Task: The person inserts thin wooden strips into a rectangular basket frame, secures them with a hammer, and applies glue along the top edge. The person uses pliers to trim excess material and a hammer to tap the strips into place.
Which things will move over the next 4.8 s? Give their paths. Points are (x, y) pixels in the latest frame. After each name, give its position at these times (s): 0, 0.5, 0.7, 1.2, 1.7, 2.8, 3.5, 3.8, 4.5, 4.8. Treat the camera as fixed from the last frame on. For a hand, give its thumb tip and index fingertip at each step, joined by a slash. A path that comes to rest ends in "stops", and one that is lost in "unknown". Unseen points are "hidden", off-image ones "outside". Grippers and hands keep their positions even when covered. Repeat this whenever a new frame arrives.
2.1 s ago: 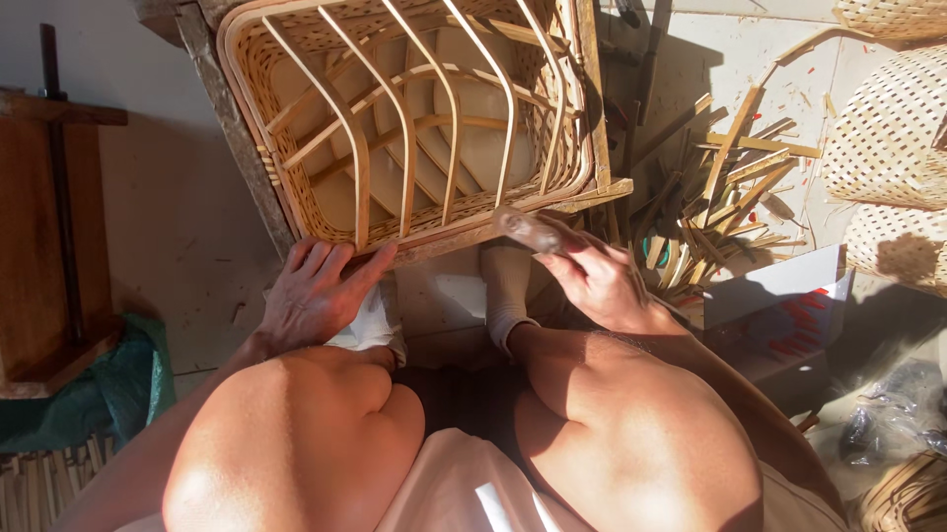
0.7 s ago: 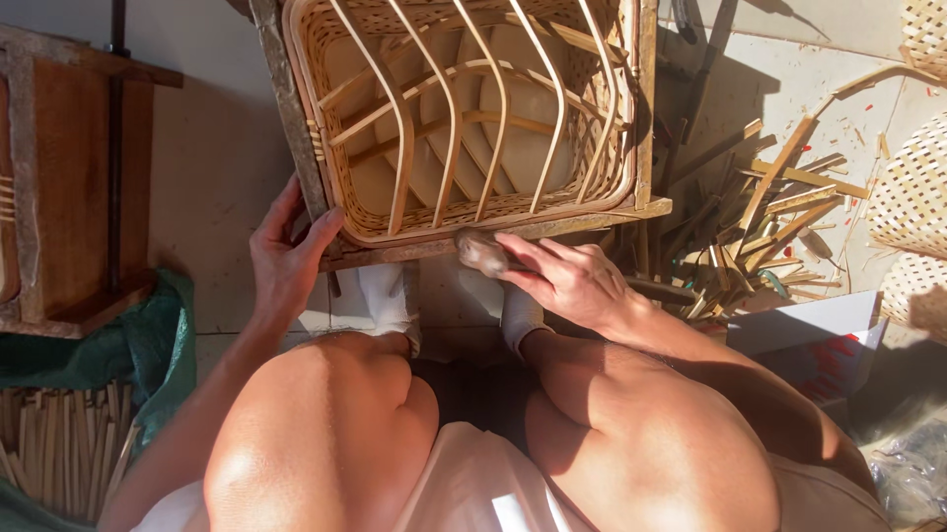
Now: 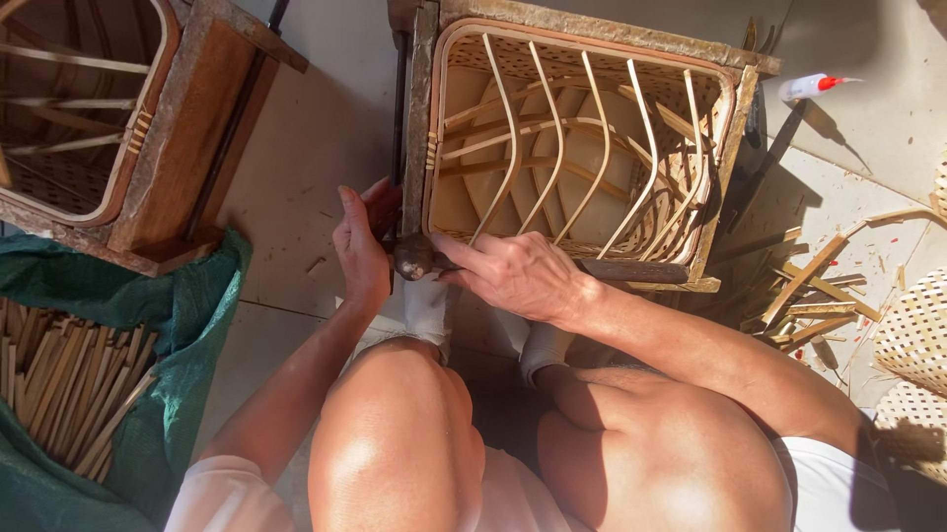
wooden mold frame with woven basket: (574, 152) (574, 136) (568, 139) (559, 138) (542, 148) (539, 54) (547, 77) stops
hammer with wooden handle: (444, 262) (471, 58) outside outside (725, 21) (729, 184) (680, 224) (693, 210) (665, 253) (674, 241)
left hand: (343, 190)/(388, 178) (395, 187)/(398, 169) (428, 183)/(387, 119) (453, 175)/(389, 88) (431, 165)/(391, 85) (473, 80)/(441, 15) (427, 164)/(419, 119) (428, 168)/(418, 121) (426, 166)/(409, 125) (427, 168)/(409, 127)
right hand: (452, 276)/(441, 231) (472, 82)/(466, 42) outside outside/(623, 18) (723, 40)/(712, 52) (713, 188)/(710, 195) (676, 236)/(675, 226) (676, 221)/(681, 204) (657, 261)/(657, 254) (661, 252)/(663, 245)

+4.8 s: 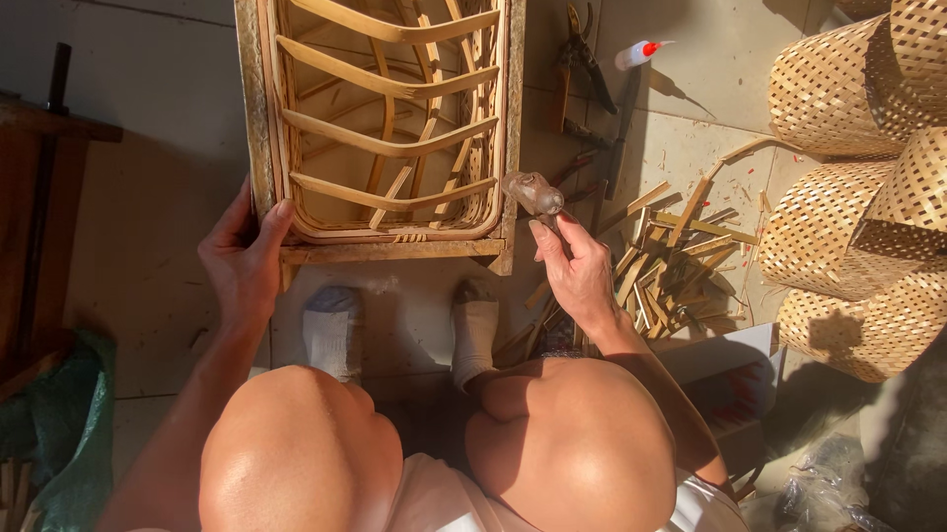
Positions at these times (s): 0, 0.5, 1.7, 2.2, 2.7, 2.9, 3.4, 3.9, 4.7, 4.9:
wooden mold frame with woven basket: (385, 92) (390, 87) (388, 69) (390, 81) (395, 75) (400, 80) (397, 54) (397, 72) (391, 87) (398, 97)
hammer with wooden handle: (545, 217) (541, 158) (277, 167) (290, 9) outside outside outside outside (495, 258) (445, 264)
left hand: (287, 204)/(260, 169) (285, 211)/(263, 175) (205, 236)/(266, 203) (295, 226)/(271, 192) (299, 223)/(276, 190) (297, 222)/(278, 190) (310, 238)/(278, 199) (355, 267)/(343, 219) (349, 259)/(365, 227) (270, 224)/(246, 175)
right hand: (535, 230)/(538, 223) (529, 176)/(529, 172) (293, 187)/(270, 146) (293, 20)/(302, 15) outside outside outside outside (490, 278)/(490, 248) (449, 281)/(445, 245)

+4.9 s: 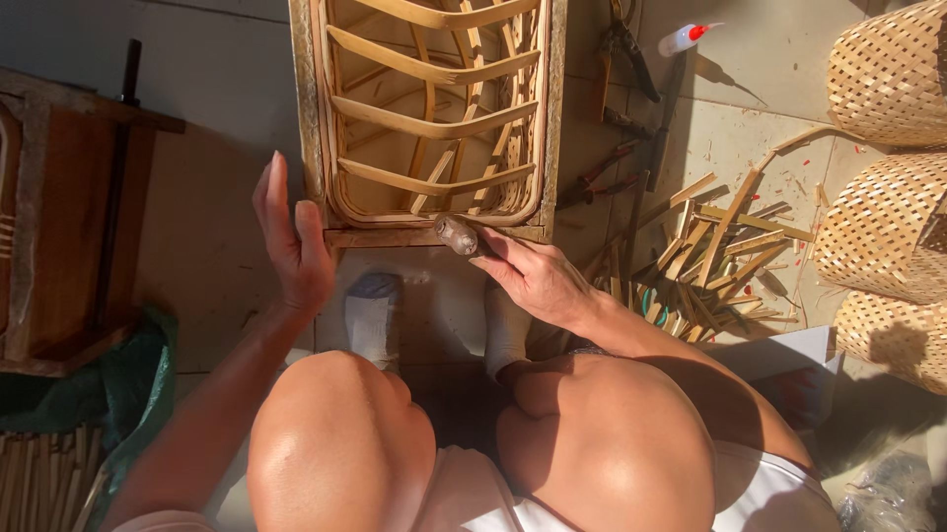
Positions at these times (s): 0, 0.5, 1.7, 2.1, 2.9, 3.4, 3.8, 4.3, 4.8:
wooden mold frame with woven basket: (432, 81) (432, 65) (431, 70) (410, 79) (420, 94) (423, 92) (415, 92) (425, 99) (438, 104)
hammer with wooden handle: (478, 247) (328, 216) (561, 293) (565, 278) (616, 0) (628, 17) (606, 243) (599, 244) (563, 292)
left hand: (312, 208)/(290, 162) (247, 208)/(255, 171) (405, 250)/(384, 214) (398, 277)/(375, 244) (396, 285)/(379, 248) (401, 284)/(380, 247) (403, 279)/(381, 243) (408, 286)/(385, 247) (406, 292)/(385, 250)
right hand: (481, 263)/(478, 228) (347, 234)/(331, 192) (544, 303)/(551, 295) (552, 296)/(562, 289) (602, 45)/(594, 44) (610, 64)/(597, 66) (589, 265)/(590, 241) (591, 261)/(594, 238) (557, 301)/(560, 292)

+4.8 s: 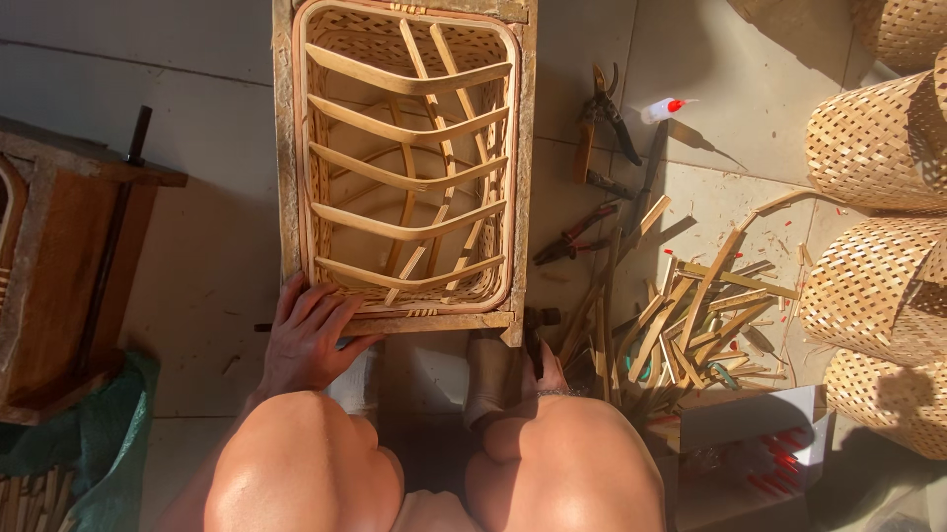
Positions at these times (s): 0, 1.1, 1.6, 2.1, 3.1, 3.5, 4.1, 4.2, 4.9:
hammer with wooden handle: (533, 337) (548, 312) stops
small glue bottle with red cap: (661, 109) (667, 53) (435, 28) (414, 16) (453, 23) (481, 25) (517, 30) (524, 28) (580, 39)
left hand: (376, 335)/(356, 294) (381, 340)/(364, 299) (382, 339)/(363, 295) (385, 339)/(366, 295) (389, 342)/(371, 295) (390, 341)/(373, 297) (390, 342)/(374, 298) (391, 342)/(375, 298) (396, 341)/(382, 299)
right hand: (532, 345)/(537, 336) (646, 64)/(670, 47) (439, 56)/(437, 7) (422, 40)/outside (467, 38)/(463, 9) (494, 41)/(493, 13) (530, 41)/(527, 16) (541, 40)/(537, 15) (587, 53)/(594, 23)

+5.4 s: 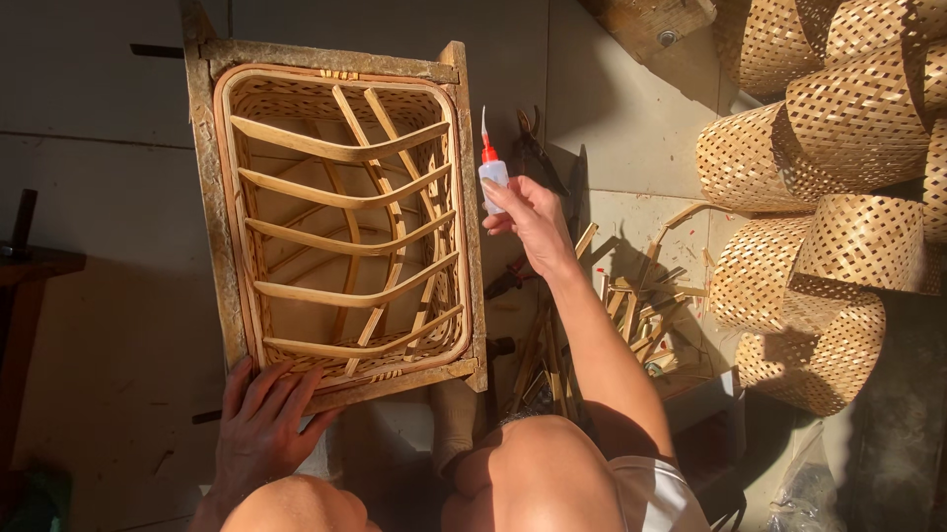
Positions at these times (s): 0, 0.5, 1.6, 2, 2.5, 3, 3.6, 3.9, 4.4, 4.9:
small glue bottle with red cap: (493, 180) (478, 181) (480, 260) (484, 298) (485, 313) (485, 351) (494, 390) (496, 370) (492, 364) (467, 373)
left hand: (336, 411)/(315, 369) (333, 411)/(315, 368) (331, 410)/(312, 369) (334, 408)/(312, 371) (337, 410)/(314, 374) (338, 411)/(314, 377) (302, 400)/(262, 375) (272, 392)/(232, 356) (277, 390)/(236, 357) (281, 391)/(238, 359)
right hand: (489, 179)/(491, 185) (487, 178)/(474, 194) (487, 257)/(478, 270) (490, 295)/(481, 305) (492, 314)/(485, 325) (496, 370)/(490, 377) (489, 395)/(490, 389) (496, 387)/(505, 353) (502, 376)/(497, 349) (477, 383)/(470, 358)

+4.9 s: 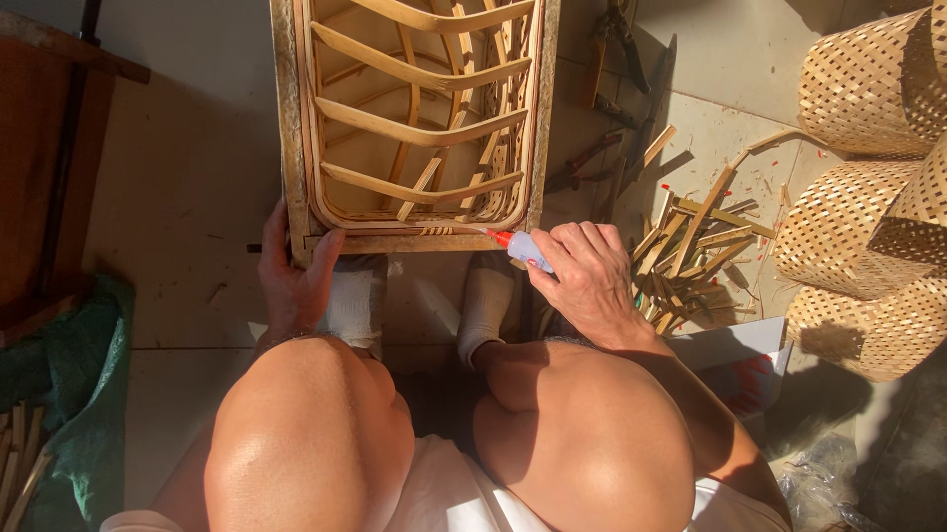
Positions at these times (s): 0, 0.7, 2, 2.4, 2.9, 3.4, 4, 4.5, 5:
small glue bottle with red cap: (525, 250) (490, 246) (433, 250) (402, 250) (340, 149) (301, 154) (311, 82) (312, 5) outside
left hand: (333, 234)/(294, 194) (330, 239)/(289, 198) (307, 243)/(282, 204) (292, 246)/(280, 208) (287, 244)/(280, 210) (286, 244)/(276, 208) (286, 244)/(279, 206) (288, 242)/(281, 204) (293, 238)/(283, 200)
right hand: (533, 264)/(533, 233) (499, 258)/(497, 232) (442, 258)/(441, 235) (421, 260)/(421, 242) (360, 138)/(325, 123) (319, 133)/(287, 121) (327, 52)/(299, 51) outside outside

